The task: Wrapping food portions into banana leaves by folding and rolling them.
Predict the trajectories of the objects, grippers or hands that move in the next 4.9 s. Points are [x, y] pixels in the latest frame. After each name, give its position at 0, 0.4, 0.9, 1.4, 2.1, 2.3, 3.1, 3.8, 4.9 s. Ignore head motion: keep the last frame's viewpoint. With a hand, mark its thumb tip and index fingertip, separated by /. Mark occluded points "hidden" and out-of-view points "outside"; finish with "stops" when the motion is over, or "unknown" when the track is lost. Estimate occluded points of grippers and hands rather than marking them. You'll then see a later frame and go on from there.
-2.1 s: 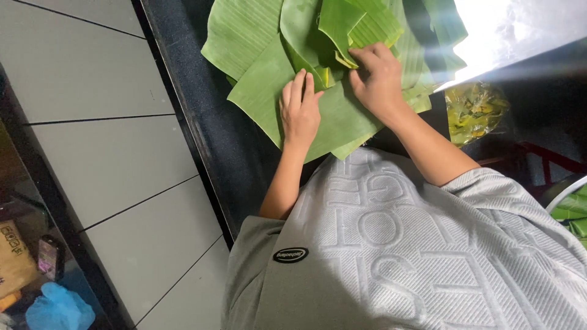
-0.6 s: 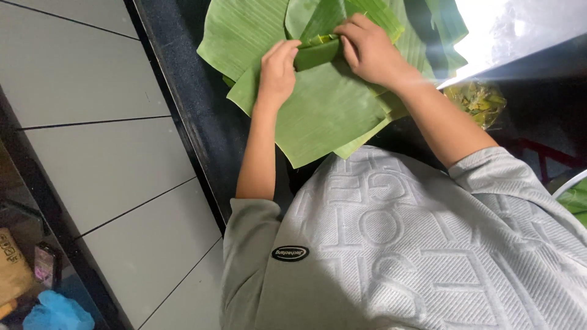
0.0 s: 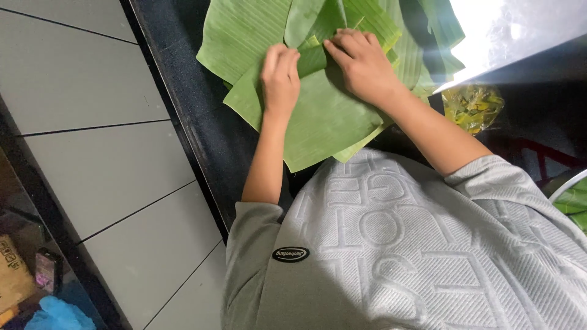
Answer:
banana leaf wrap: [316, 53] [328, 78] [315, 60] [324, 61] [316, 63] [323, 75] [347, 70] [354, 55] [341, 66]
left hand: [294, 56]/[298, 52] [317, 98]/[314, 87] [302, 61]/[301, 55] [318, 74]/[320, 59] [281, 110]/[258, 97] [307, 100]/[278, 80] [321, 96]/[336, 81] [335, 98]/[337, 89] [311, 89]/[308, 83]
right hand: [340, 56]/[327, 41] [349, 88]/[341, 71] [341, 47]/[328, 35] [330, 76]/[324, 51] [346, 49]/[319, 46] [350, 55]/[333, 57] [368, 72]/[363, 67] [384, 69]/[380, 51] [376, 49]/[383, 52]

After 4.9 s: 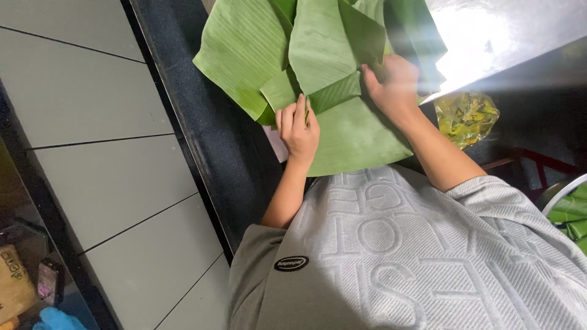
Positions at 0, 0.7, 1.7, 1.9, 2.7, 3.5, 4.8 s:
banana leaf wrap: [333, 81] [336, 75] [329, 80] [330, 80] [323, 72] [324, 73] [324, 55]
left hand: [305, 102]/[302, 96] [319, 116]/[324, 86] [319, 117]/[316, 90] [320, 115]/[317, 89] [303, 75]/[308, 74] [303, 71]/[302, 69] [303, 60]/[313, 47]
right hand: [366, 64]/[373, 67] [360, 85]/[350, 66] [345, 98]/[336, 79] [348, 98]/[337, 80] [350, 69]/[340, 57] [344, 85]/[344, 61] [341, 49]/[345, 39]

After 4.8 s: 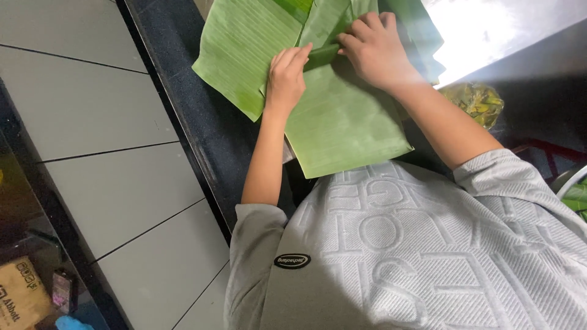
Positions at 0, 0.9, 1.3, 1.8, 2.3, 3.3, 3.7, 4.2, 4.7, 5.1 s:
banana leaf wrap: [323, 53] [326, 43] [326, 45] [323, 42] [330, 71] [354, 119] [352, 110] [344, 118] [342, 102] [342, 100]
left hand: [302, 60]/[311, 46] [309, 69]/[323, 37] [321, 63]/[324, 36] [305, 50]/[315, 34] [317, 87]/[320, 56] [349, 119]/[355, 107] [344, 111]/[350, 87] [336, 136]/[328, 88] [325, 119]/[330, 101] [332, 105]/[309, 61]
right hand: [339, 47]/[343, 36] [341, 58]/[328, 34] [333, 51]/[328, 36] [329, 30]/[331, 30] [340, 78]/[337, 57] [356, 131]/[354, 113] [361, 126]/[358, 102] [347, 108]/[364, 118] [340, 101]/[357, 92] [344, 101]/[355, 91]

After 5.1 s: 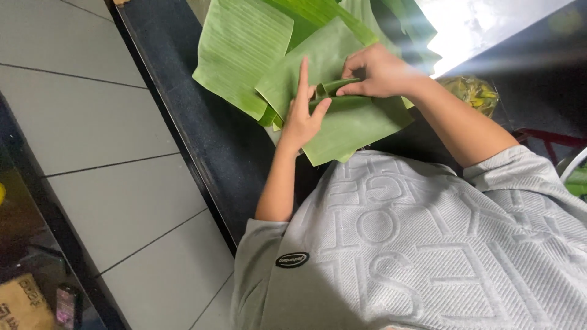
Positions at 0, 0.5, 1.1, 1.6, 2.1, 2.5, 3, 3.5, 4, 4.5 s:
banana leaf wrap: [338, 93] [345, 98] [346, 93] [344, 98] [347, 87] [346, 83] [344, 91] [319, 59] [325, 69] [329, 80]
left hand: [328, 98]/[304, 57] [339, 96]/[341, 99] [350, 103]/[336, 71] [333, 95]/[344, 85] [336, 96]/[341, 89] [341, 88]/[327, 89] [346, 91]/[350, 78] [316, 67]/[321, 62] [327, 82]/[325, 67] [329, 88]/[330, 69]
right hand: [339, 95]/[350, 85] [348, 85]/[355, 90] [351, 80]/[354, 78] [349, 88]/[351, 85] [358, 59]/[346, 69] [350, 71]/[346, 67] [345, 82]/[347, 75] [349, 84]/[345, 59] [329, 59]/[325, 38] [340, 56]/[337, 52]

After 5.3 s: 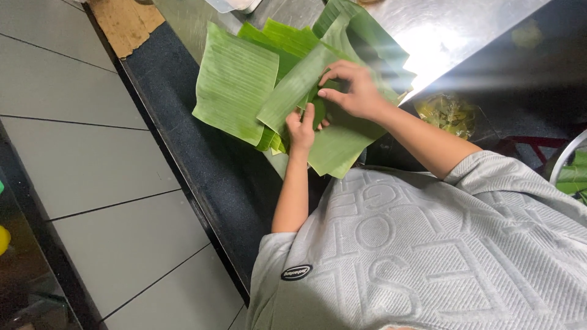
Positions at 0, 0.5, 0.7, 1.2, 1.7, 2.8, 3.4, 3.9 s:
banana leaf wrap: [318, 103] [325, 101] [326, 100] [344, 87] [343, 87] [343, 101] [344, 101] [348, 97]
left hand: [311, 103]/[321, 119] [316, 104]/[316, 87] [320, 100]/[320, 86] [330, 98]/[332, 87] [330, 95]/[335, 85] [329, 101]/[336, 80] [327, 97]/[336, 86] [334, 90]/[349, 82]
right hand: [318, 92]/[322, 85] [327, 86]/[324, 61] [332, 87]/[329, 77] [362, 65]/[371, 57] [357, 66]/[363, 67] [354, 72]/[355, 71] [349, 78]/[350, 68] [350, 84]/[344, 77]

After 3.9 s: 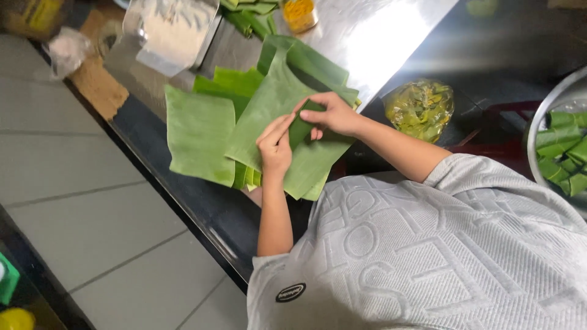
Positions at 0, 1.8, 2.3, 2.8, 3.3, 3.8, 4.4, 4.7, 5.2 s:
banana leaf wrap: [301, 126] [274, 142] [274, 146] [268, 149] [261, 152] [257, 152] [282, 134] [291, 137] [275, 123]
yellow rubber band: hidden hidden hidden hidden [288, 139] [287, 151] [291, 125] [288, 140] [275, 117]
left hand: [285, 124]/[295, 115] [286, 134]/[279, 137] [288, 136]/[279, 141] [292, 138]/[279, 142] [286, 139]/[273, 147] [283, 141]/[271, 148] [295, 139]/[276, 136] [300, 152]/[280, 126] [279, 140]/[266, 111]

